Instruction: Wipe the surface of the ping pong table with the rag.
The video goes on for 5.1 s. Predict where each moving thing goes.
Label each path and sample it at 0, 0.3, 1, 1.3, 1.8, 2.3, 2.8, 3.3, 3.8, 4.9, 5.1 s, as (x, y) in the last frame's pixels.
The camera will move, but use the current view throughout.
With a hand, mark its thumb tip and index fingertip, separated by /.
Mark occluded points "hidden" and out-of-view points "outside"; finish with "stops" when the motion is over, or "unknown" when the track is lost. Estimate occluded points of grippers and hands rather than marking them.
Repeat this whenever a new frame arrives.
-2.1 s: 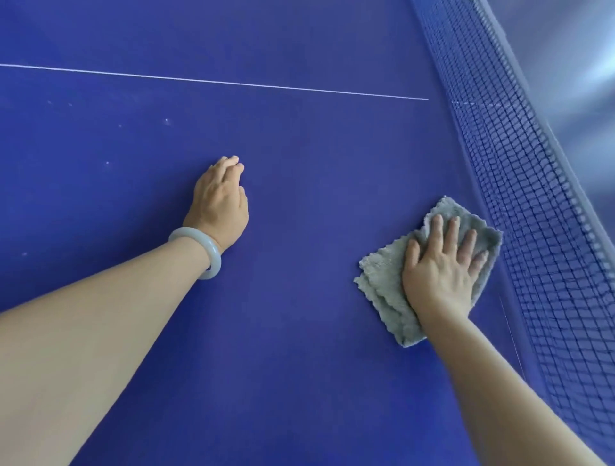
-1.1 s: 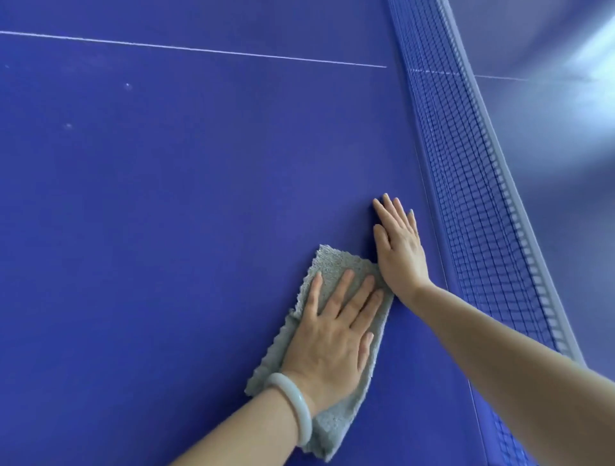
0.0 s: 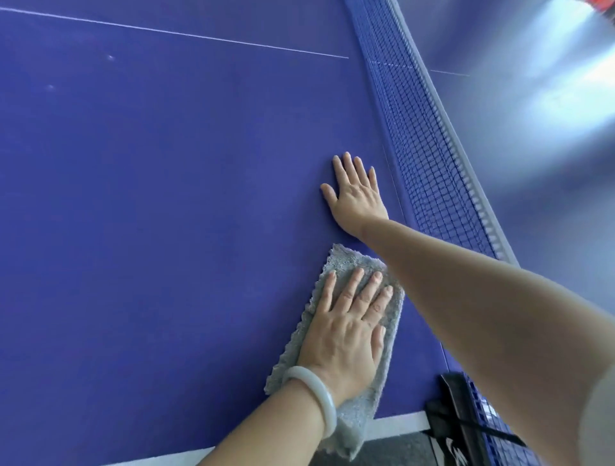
grey cleaning rag: (338, 348) (239, 312) (114, 344) (233, 361) (156, 295) (66, 201) (60, 199) (61, 174) (43, 137) (64, 131) (121, 127)
left hand: (379, 323)/(384, 282) (274, 279)/(272, 243) (146, 298)/(131, 258) (274, 345)/(266, 296) (195, 258)/(193, 215) (88, 167)/(88, 136) (94, 167)/(95, 139) (94, 152)/(92, 129) (73, 111)/(71, 88) (93, 107)/(90, 86) (151, 107)/(155, 82)
right hand: (327, 184)/(340, 157) (330, 203)/(343, 177) (310, 224)/(321, 195) (262, 215)/(266, 182) (239, 186)/(259, 165) (239, 191)/(258, 164) (257, 133)/(281, 115) (236, 119)/(265, 108) (233, 120)/(265, 105) (217, 68)/(241, 58) (209, 73)/(239, 67)

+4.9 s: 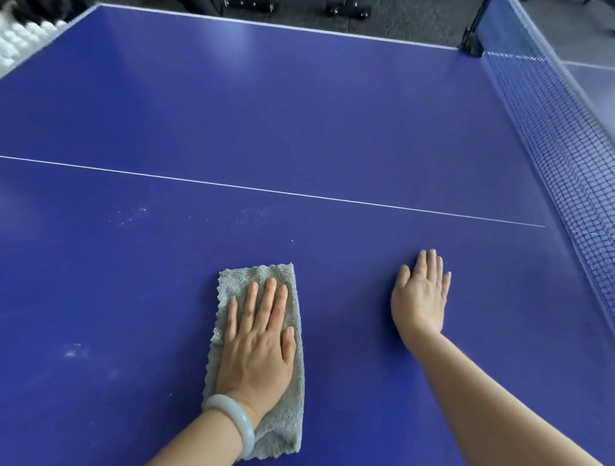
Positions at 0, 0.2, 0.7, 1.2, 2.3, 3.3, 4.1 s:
grey cleaning rag: (256, 360) (306, 345) (244, 251) (249, 238) (219, 349) (170, 403) outside
left hand: (285, 329)/(278, 291) (338, 320)/(340, 282) (264, 226)/(254, 201) (270, 216)/(270, 191) (241, 316)/(233, 279) (198, 376)/(201, 331) (115, 456)/(120, 399)
right hand: (407, 266)/(431, 248) (394, 266)/(422, 250) (384, 269)/(410, 246) (387, 269)/(409, 245) (316, 287)/(333, 256) (316, 291)/(331, 260) (271, 408)/(286, 355)

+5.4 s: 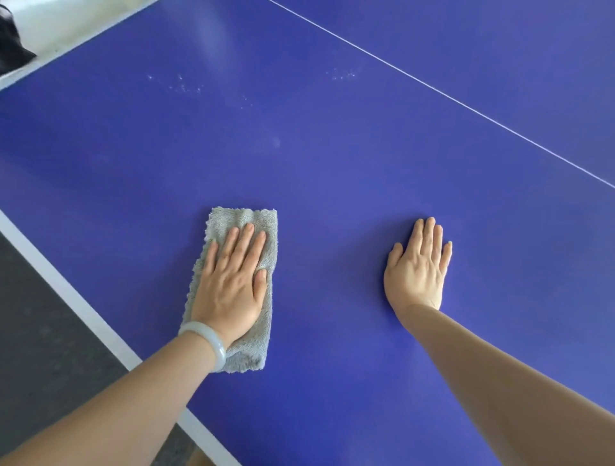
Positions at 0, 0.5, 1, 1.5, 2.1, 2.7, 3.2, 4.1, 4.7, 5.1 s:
grey cleaning rag: (233, 288) (236, 287) (173, 329) (197, 332) (231, 278) (207, 230) (218, 205) (195, 130) (281, 115) (280, 116)
left hand: (256, 268)/(254, 235) (257, 265)/(257, 231) (197, 310)/(197, 271) (223, 325)/(236, 286) (257, 277)/(277, 244) (232, 223)/(248, 195) (244, 207)/(266, 182) (214, 123)/(223, 101) (301, 103)/(316, 88) (302, 108)/(317, 92)
right hand: (405, 247)/(426, 223) (312, 281)/(329, 250) (302, 282)/(328, 252) (301, 282)/(326, 250) (294, 280)/(323, 249) (307, 237)/(321, 216) (314, 163)/(339, 149) (314, 159)/(337, 148) (310, 157)/(335, 143) (394, 127)/(420, 115)

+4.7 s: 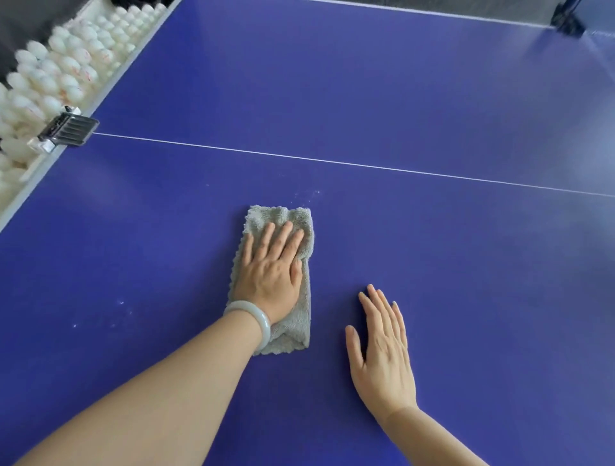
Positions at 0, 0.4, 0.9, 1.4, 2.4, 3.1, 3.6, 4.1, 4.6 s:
grey cleaning rag: (274, 280) (274, 282) (333, 272) (236, 206) (322, 293) (315, 312) (277, 351) (275, 350) outside
left hand: (293, 258)/(294, 229) (295, 261)/(297, 232) (368, 264)/(381, 233) (249, 182)/(244, 161) (348, 279)/(350, 248) (339, 300)/(346, 266) (303, 335)/(296, 296) (297, 330)/(296, 291) (290, 450)/(266, 397)
right hand: (351, 327)/(363, 290) (399, 235)/(414, 211) (389, 213)/(403, 196) (384, 215)/(404, 196) (380, 216)/(402, 196) (380, 216)/(401, 197) (380, 216)/(400, 198) (326, 328)/(340, 290) (303, 344)/(313, 300)

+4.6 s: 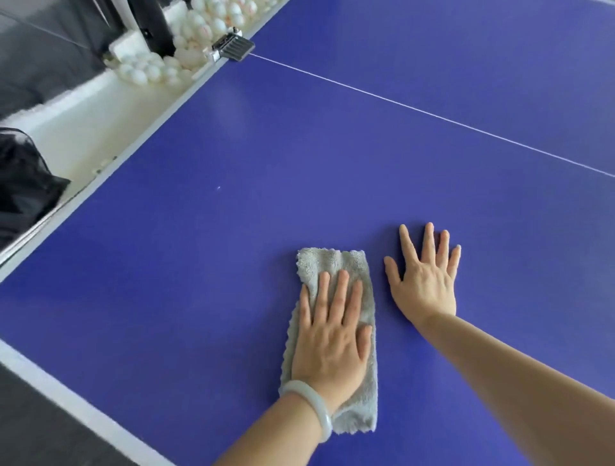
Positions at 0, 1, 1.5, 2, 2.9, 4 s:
grey cleaning rag: (332, 339) (219, 313) (210, 412) (227, 465) (176, 420) (26, 328)
left hand: (365, 326)/(353, 283) (225, 289)/(201, 261) (232, 377)/(210, 342) (244, 420)/(202, 391) (194, 381)/(147, 365) (35, 295)/outside
right hand: (390, 258)/(406, 228) (358, 301)/(349, 265) (298, 299)/(301, 262) (298, 300)/(300, 261) (192, 322)/(183, 281) (171, 332)/(177, 291)

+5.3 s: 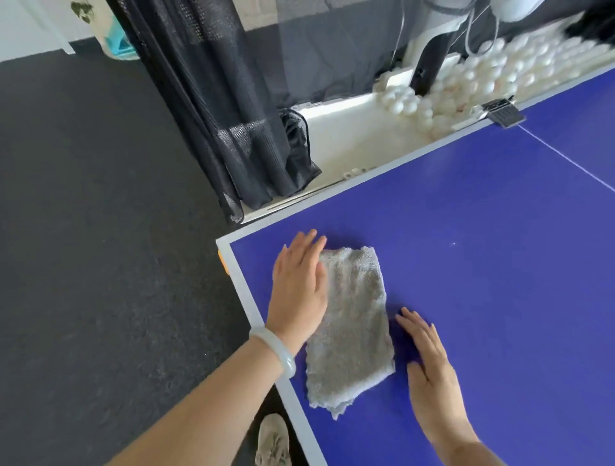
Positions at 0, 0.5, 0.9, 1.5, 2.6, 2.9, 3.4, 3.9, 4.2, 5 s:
grey cleaning rag: (349, 327) (356, 262) (336, 238) (437, 240) (475, 244) (437, 218) (454, 172) (507, 200) (480, 254) (540, 235)
left hand: (315, 261)/(320, 237) (301, 239)/(301, 214) (299, 235)/(298, 213) (300, 236)/(298, 213) (399, 209)/(400, 186) (400, 207)/(394, 187) (400, 209)/(398, 185) (399, 207)/(395, 186) (399, 207)/(396, 186) (477, 195)/(474, 170)
right hand: (420, 364)/(395, 316) (333, 237)/(344, 208) (313, 222)/(319, 195) (421, 218)/(437, 198) (456, 218)/(470, 197) (416, 202)/(412, 180) (442, 152)/(445, 136) (503, 180)/(519, 167) (468, 232)/(475, 208) (536, 208)/(555, 193)

